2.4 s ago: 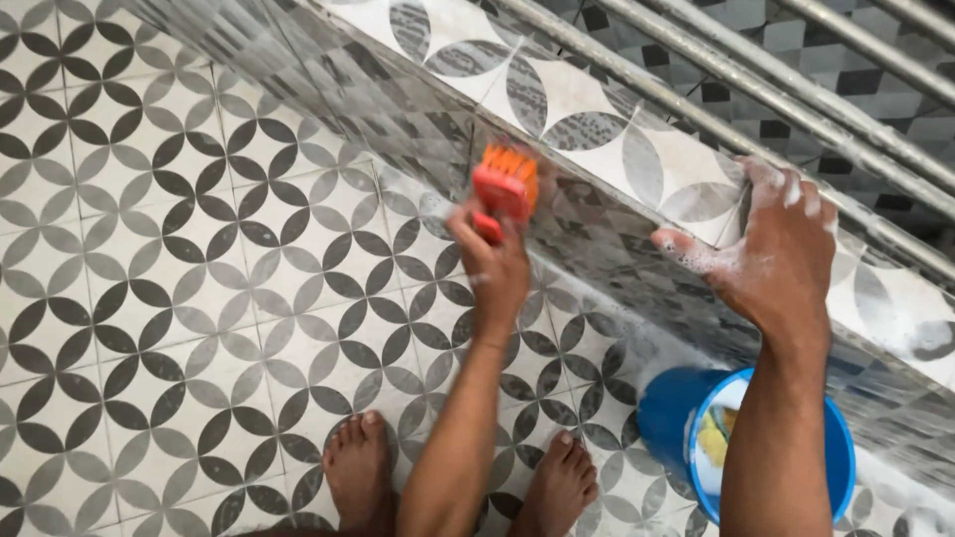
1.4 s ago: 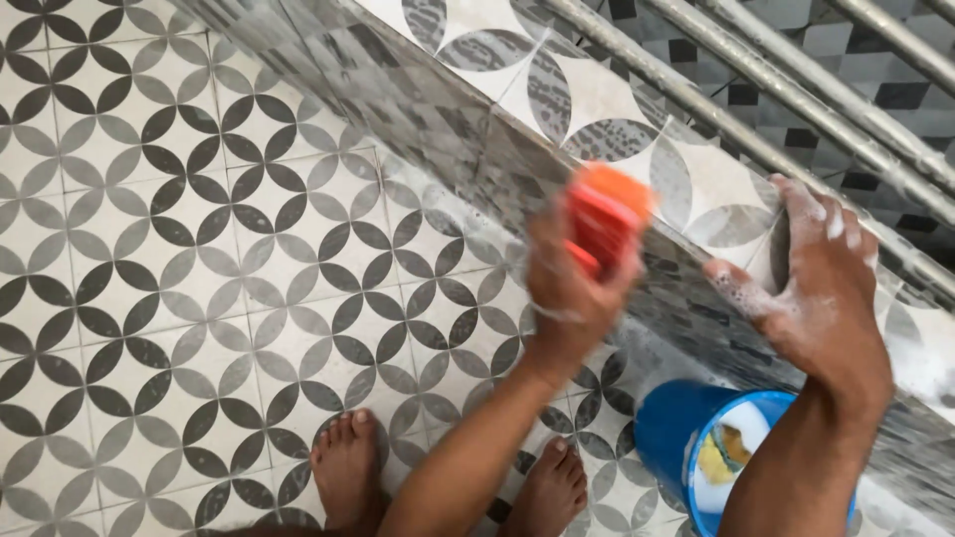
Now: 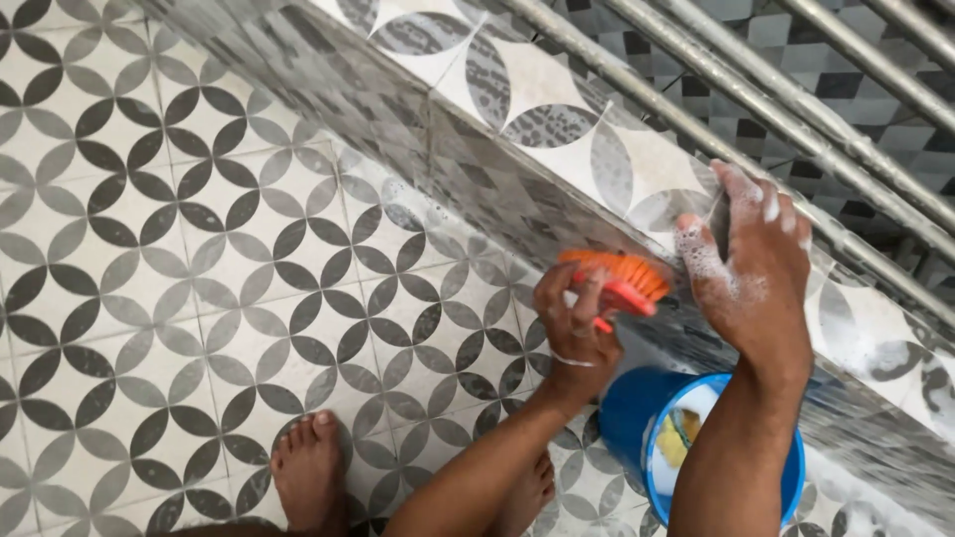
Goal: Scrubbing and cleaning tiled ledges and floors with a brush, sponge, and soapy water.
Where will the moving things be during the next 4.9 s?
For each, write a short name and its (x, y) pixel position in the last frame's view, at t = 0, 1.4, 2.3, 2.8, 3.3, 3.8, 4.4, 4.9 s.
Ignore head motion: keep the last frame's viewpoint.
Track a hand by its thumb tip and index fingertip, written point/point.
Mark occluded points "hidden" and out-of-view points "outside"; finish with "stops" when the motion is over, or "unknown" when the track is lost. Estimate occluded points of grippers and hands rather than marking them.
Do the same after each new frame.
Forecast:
orange scrub brush: (615, 283) (441, 205) (532, 275) (414, 190) (398, 125) (406, 147) (402, 113) (468, 159)
left hand: (598, 307)/(584, 266) (459, 211)/(421, 198) (534, 270)/(502, 261) (417, 197)/(386, 178) (416, 168)/(363, 123) (413, 180)/(375, 144) (421, 148)/(351, 93) (501, 191)/(429, 151)
right hand: (681, 226)/(718, 168) (678, 236)/(724, 182) (677, 232)/(723, 173) (696, 243)/(742, 187) (705, 246)/(760, 200) (715, 241)/(767, 201) (692, 218)/(752, 184) (694, 227)/(753, 182)

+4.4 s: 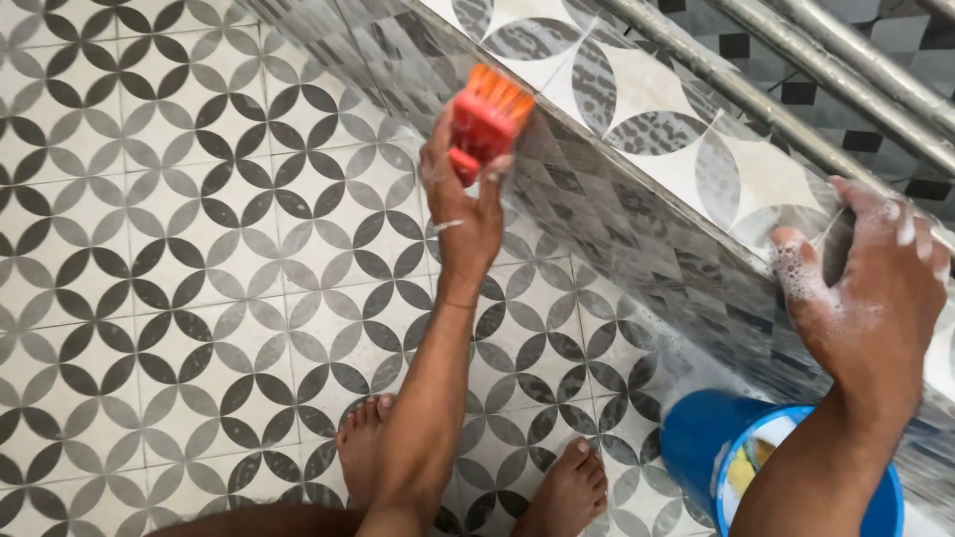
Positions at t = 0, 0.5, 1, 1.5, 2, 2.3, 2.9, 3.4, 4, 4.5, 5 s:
orange scrub brush: (489, 119) (546, 167) (495, 109) (511, 179) (494, 101) (501, 178) (478, 178) (496, 116) (495, 162) (486, 128) (676, 130)
left hand: (504, 153)/(444, 100) (576, 199)/(509, 157) (535, 132)/(449, 114) (534, 206)/(477, 170) (524, 140)/(451, 95) (516, 204)/(469, 173) (501, 194)/(465, 170) (535, 155)/(466, 106) (529, 183)/(481, 158) (509, 166)/(461, 136) (660, 179)/(632, 138)
right hand: (777, 237)/(846, 206) (779, 247)/(848, 205) (772, 244)/(844, 212) (760, 252)/(826, 208) (758, 250)/(832, 215) (757, 251)/(827, 209) (751, 248)/(822, 205) (754, 245)/(827, 213) (762, 232)/(835, 193) (772, 231)/(841, 180) (761, 244)/(826, 197)

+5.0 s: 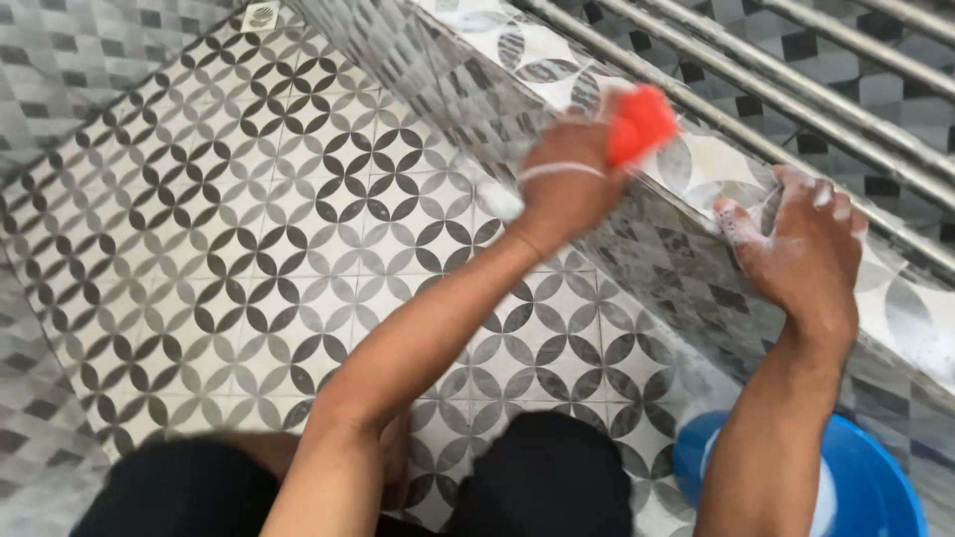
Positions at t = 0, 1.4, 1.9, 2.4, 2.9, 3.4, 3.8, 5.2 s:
orange scrub brush: (639, 125) (746, 139) (499, 29) (484, 77) (532, 188) (505, 47) (518, 194) (536, 224)
yellow sponge: (725, 409) (725, 409) (725, 409) (725, 409) (725, 409) (725, 409) hidden (596, 4)
left hand: (630, 163)/(607, 135) (812, 180)/(842, 146) (517, 72)/outside (479, 104)/(477, 51) (534, 204)/(515, 173) (520, 92)/(463, 46) (536, 208)/(505, 185) (541, 229)/(527, 220)

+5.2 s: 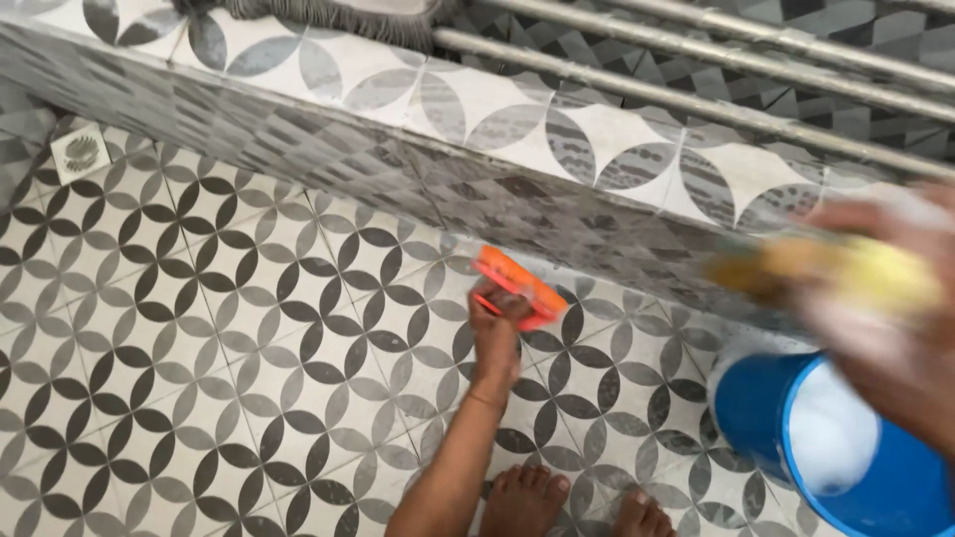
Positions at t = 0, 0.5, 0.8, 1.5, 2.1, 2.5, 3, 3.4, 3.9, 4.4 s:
orange scrub brush: (518, 288) (458, 254) (487, 209) (437, 215) (609, 272) (572, 267) (479, 246) (577, 283) (575, 278) (608, 247)
yellow sponge: (828, 268) (559, 140) (566, 136) (759, 192) (783, 207) (790, 210) (782, 202) (760, 207) (755, 198) (750, 206)
left hand: (527, 295)/(503, 284) (467, 256)/(440, 252) (531, 219)/(469, 210) (467, 222)/(424, 220) (615, 284)/(582, 263) (582, 283)/(546, 265) (483, 237)/(456, 254) (585, 281)/(575, 278) (586, 287)/(565, 285) (625, 276)/(596, 266)
right hand: (752, 268)/(767, 206) (536, 148)/(533, 128) (538, 147)/(536, 137) (774, 160)/(746, 180) (805, 177)/(778, 191) (806, 181)/(782, 196) (794, 176)/(770, 191) (770, 180)/(750, 191) (757, 173)/(739, 186) (753, 172)/(732, 191)

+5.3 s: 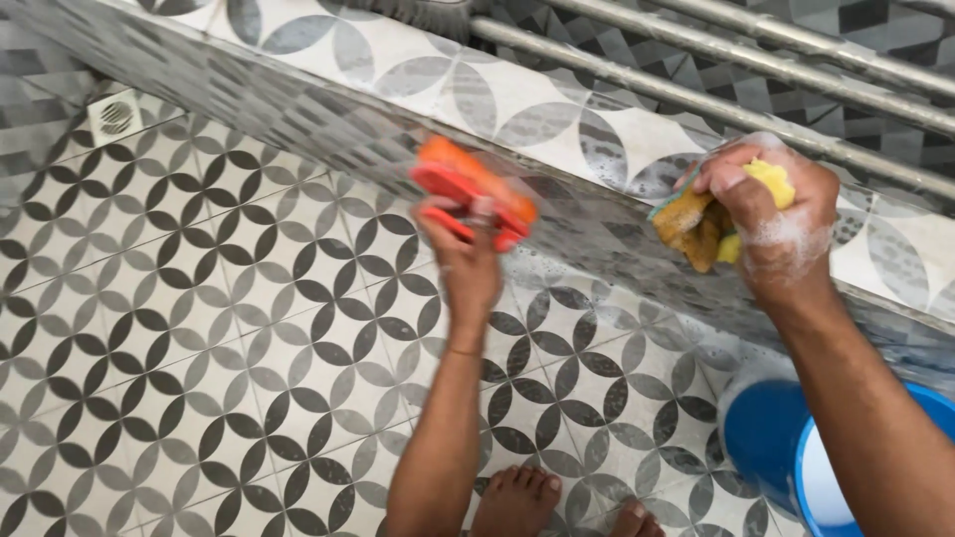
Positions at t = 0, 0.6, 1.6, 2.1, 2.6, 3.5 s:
orange scrub brush: (472, 191) (577, 243) (547, 224) (439, 188) (534, 198) (484, 190)
yellow sponge: (716, 213) (703, 222) (795, 447) hidden hidden hidden
gray flat mop: (410, 13) (410, 13) (410, 13) (410, 13) (410, 13) outside
left hand: (485, 203)/(452, 203) (582, 270)/(556, 250) (545, 255)/(517, 222) (460, 208)/(428, 195) (543, 245)/(520, 216) (498, 226)/(468, 205)
right hand: (726, 176)/(707, 196) (707, 183)/(694, 193) (762, 444)/(772, 422) unknown

